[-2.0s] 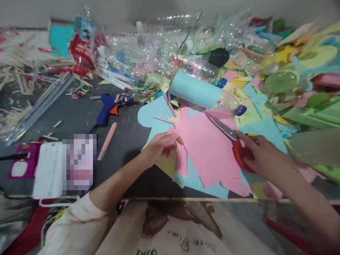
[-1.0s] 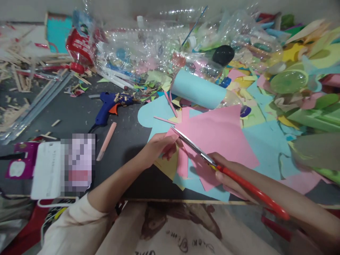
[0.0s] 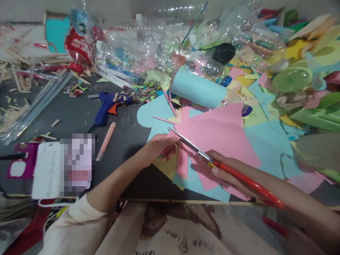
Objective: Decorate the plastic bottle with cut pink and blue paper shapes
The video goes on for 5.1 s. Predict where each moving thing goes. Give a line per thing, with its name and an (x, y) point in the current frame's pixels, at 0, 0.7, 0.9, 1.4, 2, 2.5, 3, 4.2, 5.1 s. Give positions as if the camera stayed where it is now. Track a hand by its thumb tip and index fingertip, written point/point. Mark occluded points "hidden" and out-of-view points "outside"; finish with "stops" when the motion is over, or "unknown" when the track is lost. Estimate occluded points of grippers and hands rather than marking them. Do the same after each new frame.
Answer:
red and yellow scissors: (212, 161) (213, 163) (213, 162) (247, 155) (241, 132) (248, 135) stops
pink paper strip: (172, 137) (171, 140) (171, 140) (161, 135) (166, 139) (178, 131) (176, 126) (176, 128) (179, 135)
left hand: (182, 138)/(181, 150) (180, 138)/(179, 151) (180, 138)/(179, 152) (167, 128)/(171, 134) (171, 131)/(179, 141) (176, 134)/(182, 129) (166, 129)/(163, 131) (174, 133)/(173, 131) (175, 137)/(176, 134)
right hand: (205, 171)/(204, 171) (205, 175)/(201, 168) (204, 174)/(201, 166) (245, 163)/(241, 155) (232, 141)/(228, 143) (175, 134)/(181, 143) (184, 129)/(180, 133) (177, 133)/(176, 128) (179, 130)/(181, 118)

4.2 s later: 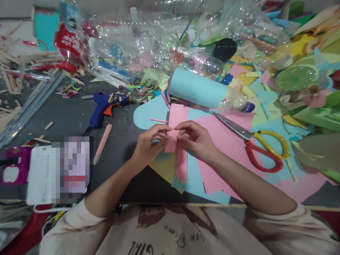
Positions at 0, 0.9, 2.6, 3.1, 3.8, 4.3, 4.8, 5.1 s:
red and yellow scissors: (250, 137) (250, 137) (251, 138) (255, 140) (216, 139) stops
pink paper strip: (175, 130) (177, 137) (172, 138) (172, 139) (173, 142) stops
left hand: (172, 135)/(172, 133) (174, 139)/(175, 136) (174, 138)/(175, 126) (174, 139)/(174, 126) (174, 141)/(178, 128) stops
right hand: (176, 135)/(175, 130) (177, 133)/(179, 119) (264, 151)/(259, 135) (260, 150)/(251, 137) (211, 147)/(210, 137) (209, 145)/(208, 136) (210, 145)/(208, 137) (213, 144)/(209, 138)

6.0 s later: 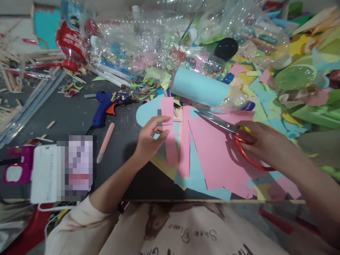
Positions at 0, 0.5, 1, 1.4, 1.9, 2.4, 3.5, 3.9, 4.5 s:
pink paper strip: (169, 129) (171, 117) (169, 111) (169, 107) (174, 110) (176, 112) (172, 133) (159, 130) (164, 132)
short pink paper piece: hidden (180, 151) (187, 134) (177, 131) (182, 129) (184, 130) (186, 131) (185, 137) (179, 154)
left hand: (166, 130)/(170, 121) (172, 132)/(173, 122) (174, 135)/(173, 117) (176, 138)/(175, 117) (178, 141)/(180, 120) (178, 142)/(183, 123) (172, 155)/(178, 145) (160, 150)/(167, 136) (161, 149)/(170, 136)
right hand: (238, 138)/(235, 130) (189, 145)/(173, 140) (181, 139)/(179, 141) (179, 141)/(182, 136) (184, 133)/(191, 122) (190, 125)/(194, 121) (194, 124)/(189, 127) (192, 129)/(187, 135) (183, 148)/(176, 155)

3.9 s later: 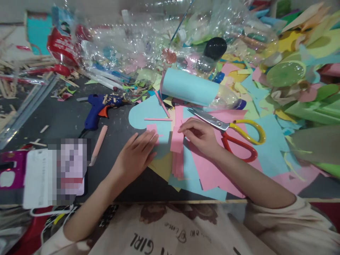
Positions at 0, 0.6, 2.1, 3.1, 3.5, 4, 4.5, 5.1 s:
short pink paper piece: (177, 138) (172, 156) (169, 140) (168, 136) stops
left hand: (153, 151)/(160, 137) (155, 150)/(163, 137) (156, 147)/(161, 138) (157, 148)/(164, 141) stops
right hand: (184, 130)/(179, 135) (176, 149)/(169, 156) (175, 130)/(167, 134) (172, 146)/(165, 140) (172, 146)/(164, 139) (170, 143)/(166, 139) (170, 143)/(163, 135) (170, 143)/(163, 135)

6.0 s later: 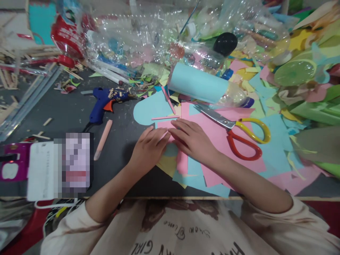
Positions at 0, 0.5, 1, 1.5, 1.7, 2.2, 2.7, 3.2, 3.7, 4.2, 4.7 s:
black pen: hidden hidden hidden (186, 100) (205, 118) (212, 134) (230, 109) (202, 125) (201, 126) (202, 126) (207, 129)
left hand: (164, 142)/(171, 135) (165, 142)/(172, 135) (166, 144)/(172, 136) (167, 145)/(172, 135) (168, 146)/(173, 135) (168, 146)/(173, 135) (167, 145)/(173, 135) (168, 148)/(174, 139) (167, 150)/(172, 144) (167, 150)/(171, 144) (166, 150)/(169, 146)
right hand: (173, 139)/(167, 131) (174, 139)/(167, 131) (182, 105)/(179, 106) (196, 107)/(188, 98) (223, 130)/(214, 126) (220, 153)/(225, 155) (190, 120)/(192, 124) (176, 119)/(169, 119) (176, 120)/(169, 120) (177, 120)/(169, 119) (179, 123)/(170, 120)

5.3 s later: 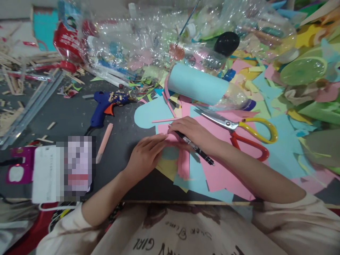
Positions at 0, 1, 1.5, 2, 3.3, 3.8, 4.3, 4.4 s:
black pen: (194, 147) (193, 146) (203, 144) (195, 146) (202, 147) (204, 136) (201, 136) (201, 136)
right hand: (170, 142)/(167, 136) (170, 142)/(168, 132) (175, 133)/(171, 133) (173, 137)/(170, 133) (178, 132)/(173, 135) (176, 130)/(178, 128) (174, 133)/(174, 135) (173, 132)/(174, 134)

